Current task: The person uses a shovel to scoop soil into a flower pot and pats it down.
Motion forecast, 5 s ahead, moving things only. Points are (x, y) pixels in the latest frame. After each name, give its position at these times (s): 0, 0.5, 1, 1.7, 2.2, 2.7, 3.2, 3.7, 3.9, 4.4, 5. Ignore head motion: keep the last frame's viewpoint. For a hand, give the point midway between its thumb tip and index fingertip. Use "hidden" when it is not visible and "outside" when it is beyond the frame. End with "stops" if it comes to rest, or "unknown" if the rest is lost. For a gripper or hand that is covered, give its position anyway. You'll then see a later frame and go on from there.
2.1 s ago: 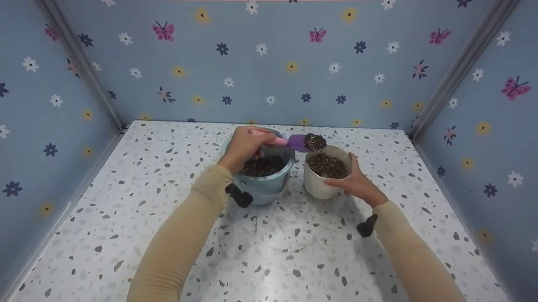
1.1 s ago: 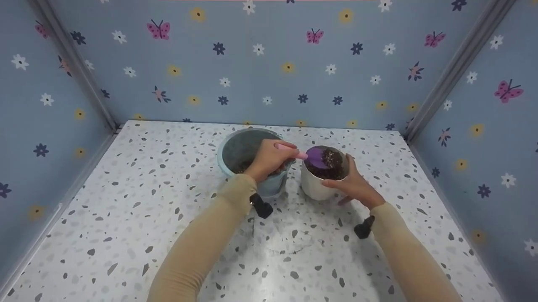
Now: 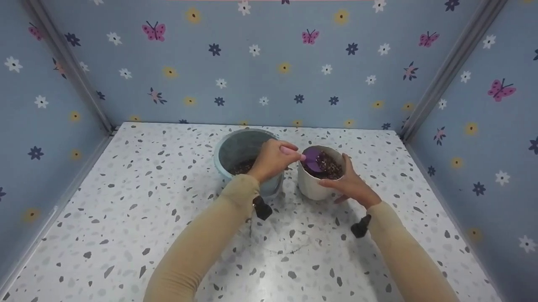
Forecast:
purple shovel with pink handle: (306, 157) (305, 154) (304, 151) (291, 140) (265, 133) (247, 139) (248, 148) (246, 155) (243, 156) (248, 163) (251, 164)
left hand: (295, 150) (294, 147) (295, 147) (276, 138) (247, 130) (233, 133) (241, 146) (235, 150) (232, 152) (239, 156) (237, 153)

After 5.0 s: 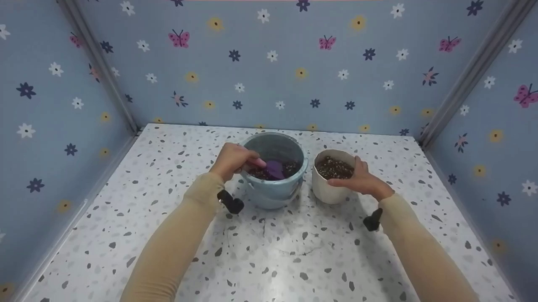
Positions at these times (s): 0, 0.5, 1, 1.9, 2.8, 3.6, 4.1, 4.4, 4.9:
purple shovel with pink handle: (266, 165) (264, 159) (261, 157) (272, 145) (304, 155) (307, 156) (308, 155) (310, 156) (300, 147)
left hand: (253, 154) (248, 150) (245, 148) (254, 137) (290, 147) (296, 150) (298, 150) (298, 149) (289, 140)

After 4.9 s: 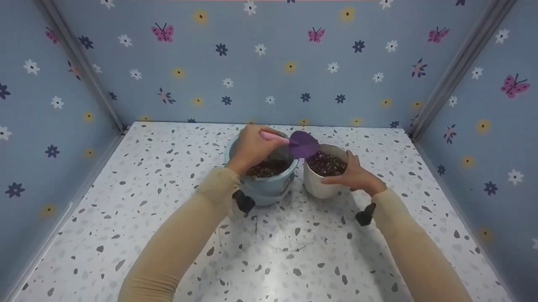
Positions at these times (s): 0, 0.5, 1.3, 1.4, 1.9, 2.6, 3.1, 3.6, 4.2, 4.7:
purple shovel with pink handle: (290, 143) (265, 131) (267, 157) (265, 156) (249, 152) (247, 160) (243, 163) (246, 164) (256, 164) (255, 162)
left hand: (279, 136) (253, 124) (256, 156) (252, 155) (238, 148) (235, 150) (235, 143) (238, 149) stops

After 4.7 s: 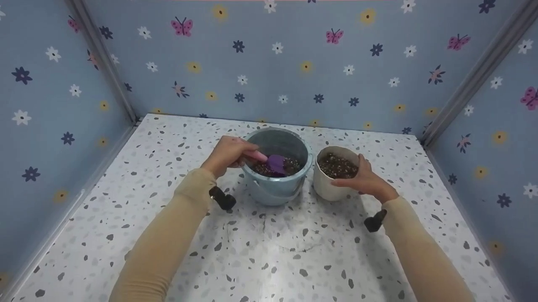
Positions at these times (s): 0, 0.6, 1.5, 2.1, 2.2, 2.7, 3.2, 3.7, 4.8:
purple shovel with pink handle: (268, 160) (266, 156) (265, 137) (302, 140) (305, 141) (309, 142) (311, 141) (316, 147) (317, 147)
left hand: (254, 146) (250, 143) (248, 127) (286, 126) (290, 128) (295, 131) (298, 131) (307, 139) (306, 138)

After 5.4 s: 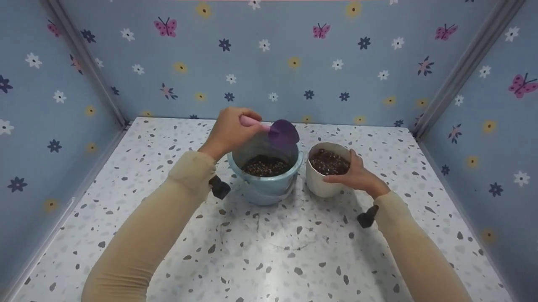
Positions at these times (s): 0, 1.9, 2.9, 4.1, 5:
purple shovel with pink handle: (271, 129) (248, 152) (250, 157) (250, 162) (258, 163)
left hand: (260, 121) (239, 143) (242, 147) (244, 155) (246, 155)

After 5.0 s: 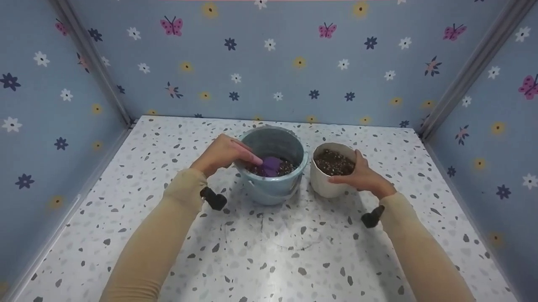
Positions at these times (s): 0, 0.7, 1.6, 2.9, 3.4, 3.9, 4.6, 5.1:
purple shovel with pink handle: (263, 163) (262, 156) (262, 142) (314, 145) (313, 146) (317, 148) (314, 145) (308, 140)
left hand: (252, 155) (249, 149) (246, 138) (302, 141) (302, 140) (306, 140) (303, 137) (297, 133)

